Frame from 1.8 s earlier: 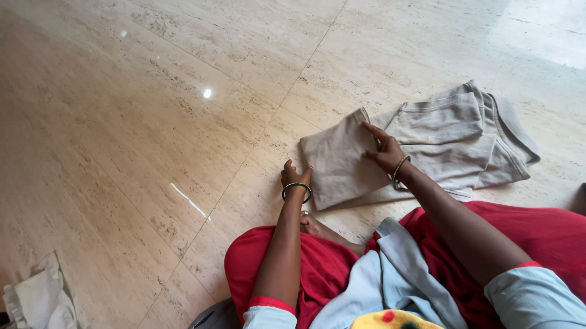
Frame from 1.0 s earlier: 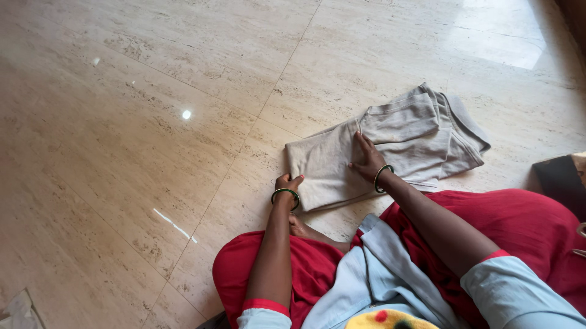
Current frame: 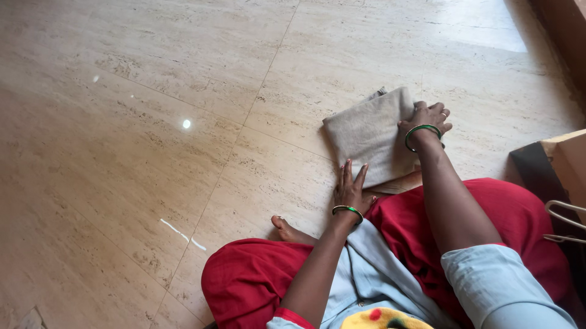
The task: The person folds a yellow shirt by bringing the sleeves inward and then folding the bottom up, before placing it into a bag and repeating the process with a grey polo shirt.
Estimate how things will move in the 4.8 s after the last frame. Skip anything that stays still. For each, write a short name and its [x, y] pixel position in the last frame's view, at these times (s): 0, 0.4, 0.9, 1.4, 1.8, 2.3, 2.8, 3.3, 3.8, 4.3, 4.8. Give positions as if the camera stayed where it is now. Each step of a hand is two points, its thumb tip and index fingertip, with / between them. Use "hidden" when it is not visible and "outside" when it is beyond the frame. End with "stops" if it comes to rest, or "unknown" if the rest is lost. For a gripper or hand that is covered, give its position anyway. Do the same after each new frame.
grey polo shirt: [374, 135] [381, 143] [336, 157] [337, 161] [335, 160] [332, 160] [326, 158] [322, 161] [324, 165] [305, 164] [303, 164]
left hand: [375, 199]/[365, 163] [377, 194]/[363, 165] [268, 169]/[279, 169] [296, 156]/[277, 146] [292, 150]/[289, 154] [286, 153]/[276, 159] [346, 195]/[348, 174] [338, 187]/[337, 175] [340, 202]/[346, 189] [292, 185]/[276, 181] [305, 186]/[280, 185]
right hand: [402, 125]/[420, 106] [388, 123]/[394, 116] [311, 230]/[306, 207] [371, 177]/[382, 171] [363, 185]/[364, 185] [342, 204]/[342, 207] [372, 185]/[394, 168] [369, 170]/[371, 163] [370, 158]/[401, 143] [342, 189]/[343, 184] [346, 162]/[361, 135]

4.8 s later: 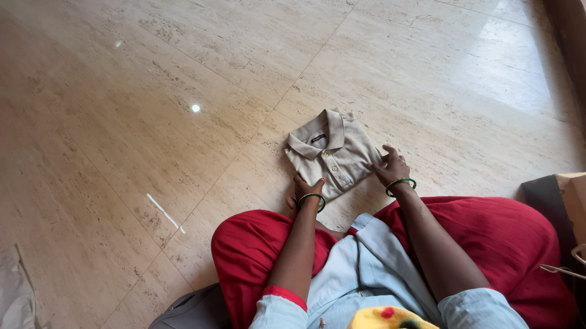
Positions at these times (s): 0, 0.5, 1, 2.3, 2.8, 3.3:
grey polo shirt: [332, 155] [340, 163] [342, 178] stops
left hand: [324, 180]/[299, 175] [321, 177]/[307, 177] [329, 182]/[317, 186] [330, 196]/[317, 191] stops
right hand: [370, 163]/[388, 142] [376, 172]/[383, 181] [373, 182]/[385, 193] [372, 194]/[386, 189] stops

